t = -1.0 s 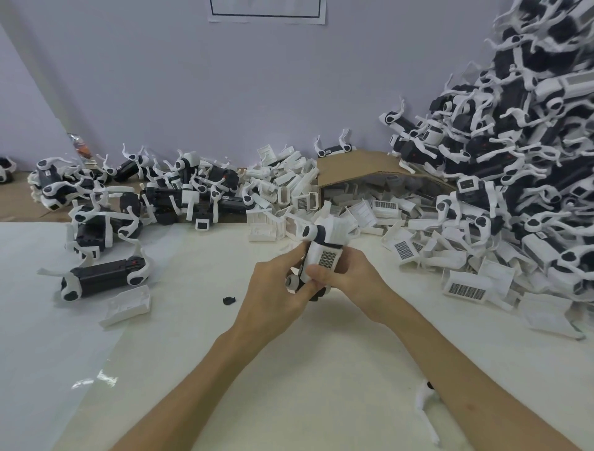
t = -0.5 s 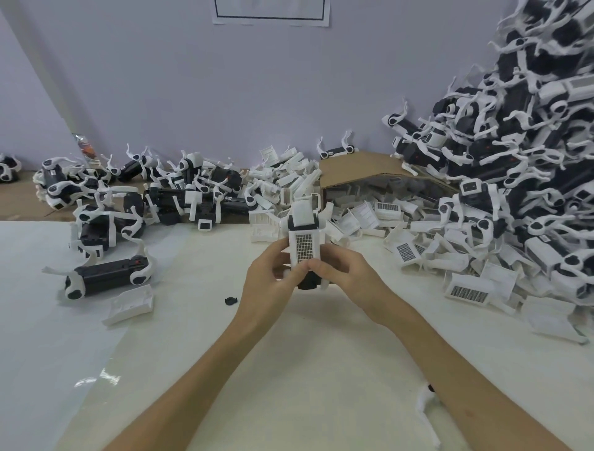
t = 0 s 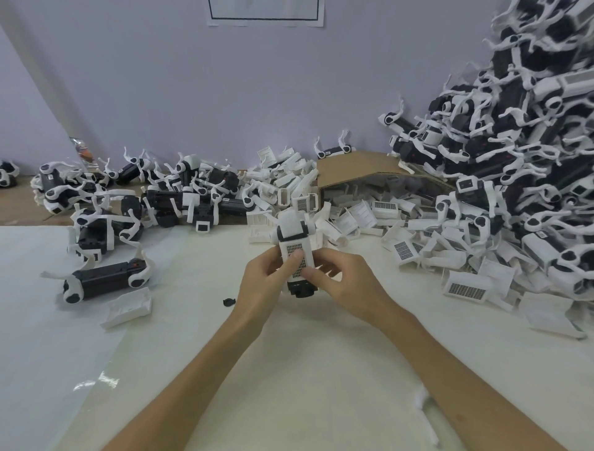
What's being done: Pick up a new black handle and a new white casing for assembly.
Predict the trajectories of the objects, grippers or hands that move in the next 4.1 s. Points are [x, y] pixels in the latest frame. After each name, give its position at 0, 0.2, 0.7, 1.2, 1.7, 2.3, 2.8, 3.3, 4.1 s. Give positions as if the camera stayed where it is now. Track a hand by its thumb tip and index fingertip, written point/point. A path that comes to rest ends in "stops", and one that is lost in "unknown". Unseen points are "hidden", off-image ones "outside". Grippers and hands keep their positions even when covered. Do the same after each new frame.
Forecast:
black and white robot dog toy body with white grid-panel casing: [296, 254] [297, 256] [314, 260] [313, 259] [294, 252] [294, 252] [282, 249] [298, 252] [319, 241]
left hand: [298, 251]/[307, 251] [297, 249]/[305, 250] [321, 271]/[317, 260] [320, 266]/[314, 254] [294, 249]/[301, 245] [309, 263]/[303, 247] [291, 245]/[291, 241] [305, 261]/[299, 258] [251, 239]/[255, 230]
right hand: [301, 267]/[297, 264] [327, 239]/[329, 241] [319, 244]/[330, 219] [315, 246]/[329, 216] [301, 270]/[296, 269] [300, 276]/[294, 266] [305, 269]/[302, 270] [316, 258]/[314, 223] [342, 232]/[334, 229]

